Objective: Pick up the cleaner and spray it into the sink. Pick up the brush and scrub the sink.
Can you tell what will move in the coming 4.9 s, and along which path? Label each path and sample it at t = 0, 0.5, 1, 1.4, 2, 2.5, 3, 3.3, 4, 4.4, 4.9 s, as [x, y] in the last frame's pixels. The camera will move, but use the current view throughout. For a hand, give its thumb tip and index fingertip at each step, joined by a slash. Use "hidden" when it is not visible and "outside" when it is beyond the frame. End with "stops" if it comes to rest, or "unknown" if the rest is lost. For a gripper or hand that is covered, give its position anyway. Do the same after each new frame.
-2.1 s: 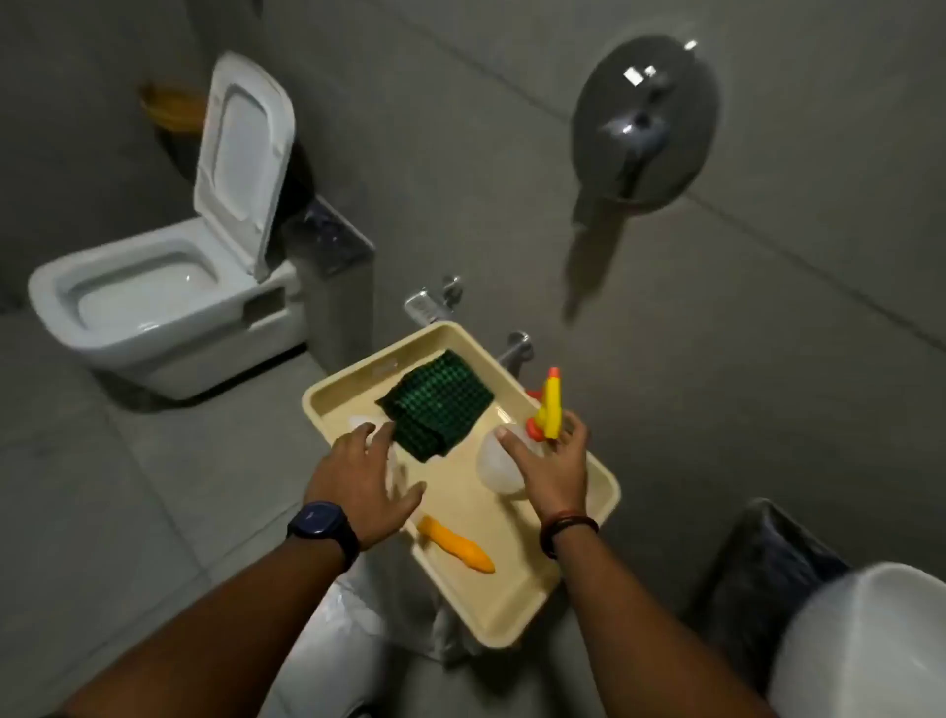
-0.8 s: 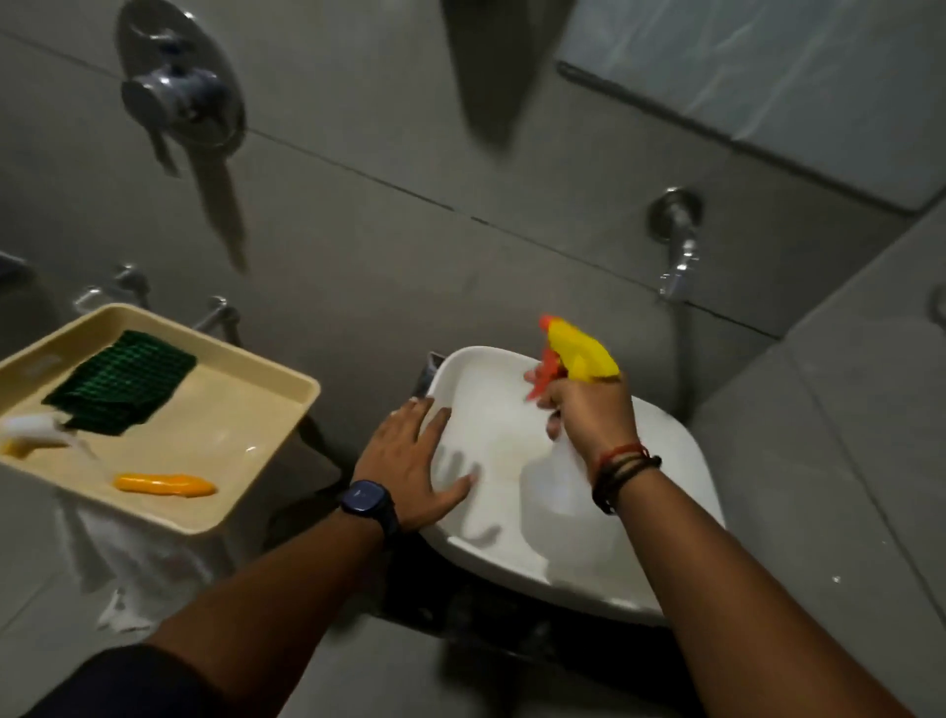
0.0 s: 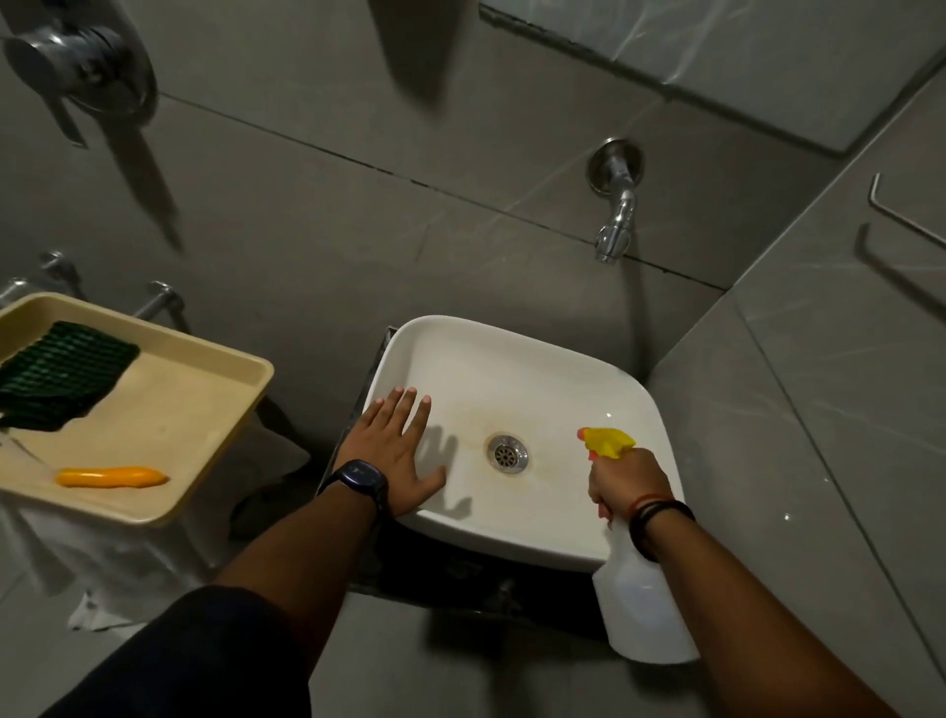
spray bottle with yellow trigger head: [636, 560] [612, 559] [553, 512] [173, 370] [152, 364] stops
white scrub brush with orange handle: [52, 471] [52, 471] [52, 471] [52, 471] [52, 471] [43, 467] [177, 380] [492, 389] [607, 474] [515, 483] [485, 458]
left hand: [446, 460]/[427, 389] [446, 460]/[428, 390] [421, 461]/[397, 403] [67, 433]/[18, 405] [19, 434]/outside [23, 433]/outside [117, 414]/[74, 392] [385, 437]/[360, 394] [434, 449]/[412, 384] [440, 450]/[413, 382] [442, 453]/[411, 384]
right hand: [596, 464]/[577, 445] [586, 468]/[569, 454] [492, 417]/[463, 380] [151, 320]/[112, 266] [112, 335]/[140, 316] [112, 482]/[101, 464] [195, 386]/[229, 434] [507, 400]/[517, 454] [609, 472]/[624, 488] [519, 484]/[539, 508] [497, 465]/[513, 488]

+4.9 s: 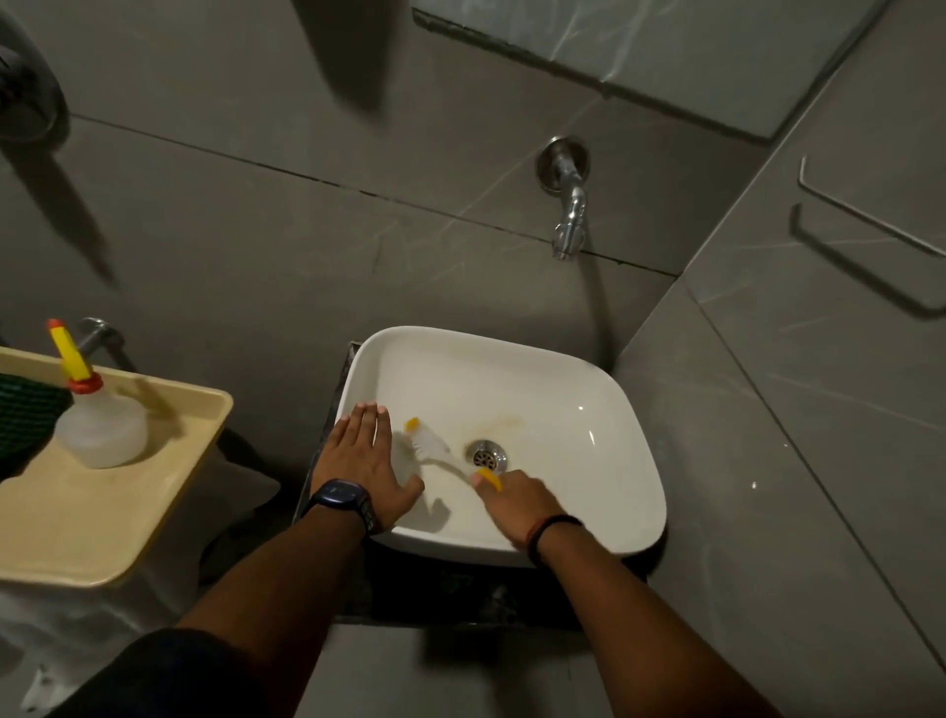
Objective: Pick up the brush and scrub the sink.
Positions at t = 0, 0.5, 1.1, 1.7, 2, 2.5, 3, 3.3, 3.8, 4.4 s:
white scrub brush with orange handle: [464, 466] [500, 510] [551, 471] [494, 482] [535, 457] [487, 517] [475, 471] [555, 489] [457, 458] [495, 486]
right hand: [477, 472]/[495, 493] [512, 512]/[535, 533] [553, 478]/[572, 496] [500, 486]/[519, 511] [535, 462]/[556, 476] [509, 517]/[530, 546] [488, 480]/[507, 501] [560, 485]/[585, 494] [471, 466]/[491, 477] [507, 493]/[531, 513]

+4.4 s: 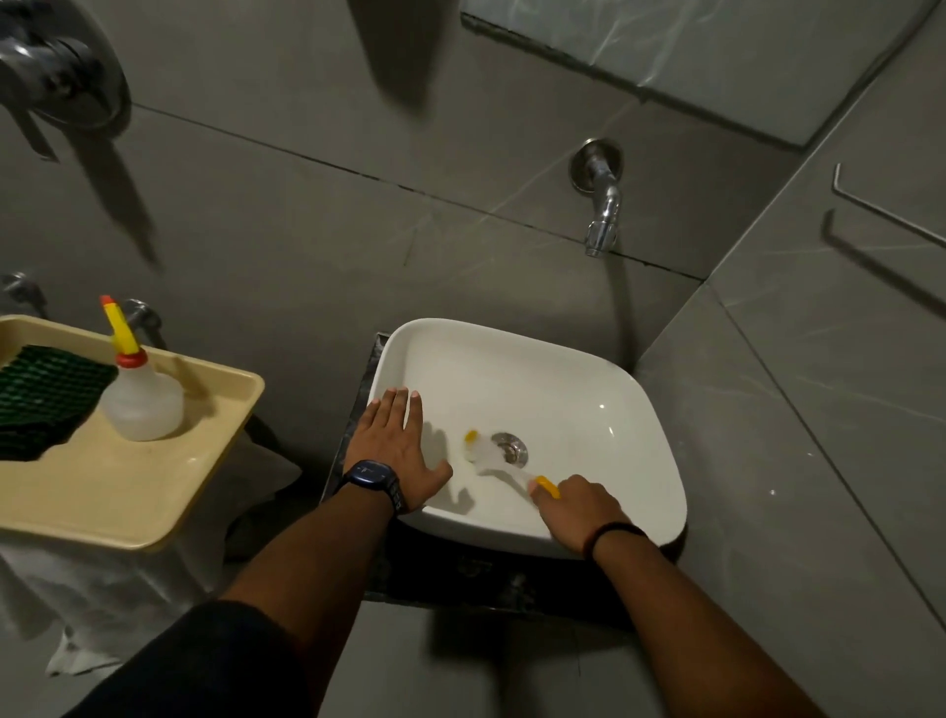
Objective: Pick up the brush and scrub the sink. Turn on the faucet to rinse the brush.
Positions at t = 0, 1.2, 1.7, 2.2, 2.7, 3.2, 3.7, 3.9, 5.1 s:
white scrub brush with orange handle: [520, 474] [475, 478] [592, 488] [599, 397] [628, 360] [626, 376] [635, 376] [645, 372] [628, 356]
left hand: [449, 454]/[415, 385] [446, 454]/[413, 387] [440, 453]/[409, 387] [546, 288]/[527, 289] [590, 225]/[614, 242] [617, 226]/[609, 230] stops
right hand: [532, 481]/[553, 503] [487, 481]/[515, 508] [594, 491]/[615, 498] [610, 407]/[609, 437] [648, 374]/[653, 413] [648, 388]/[651, 429] [651, 392]/[676, 432] [667, 380]/[673, 426] [641, 380]/[659, 418]

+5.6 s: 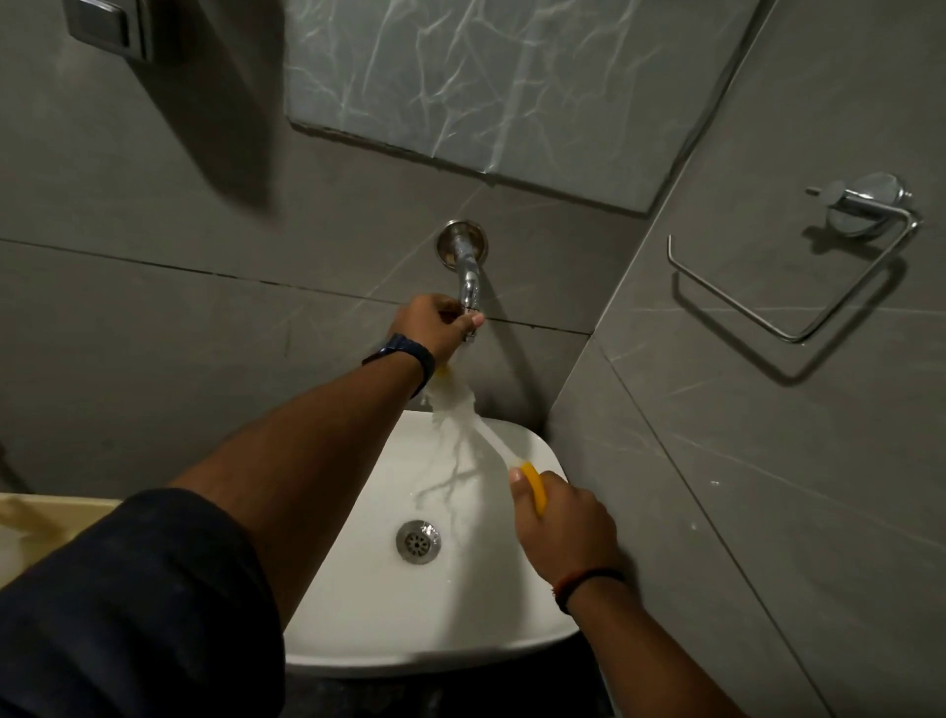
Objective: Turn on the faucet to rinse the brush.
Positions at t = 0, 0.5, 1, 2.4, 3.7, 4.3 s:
white scrub brush with orange handle: [504, 450] [506, 445] [509, 447] [497, 490] outside outside
left hand: [482, 312]/[469, 310] [483, 318]/[455, 266] [487, 321]/[465, 247] [487, 319]/[464, 236] outside outside
right hand: [518, 468]/[537, 512] [526, 454]/[522, 508] [519, 467]/[541, 499] [507, 536]/[540, 543] outside outside

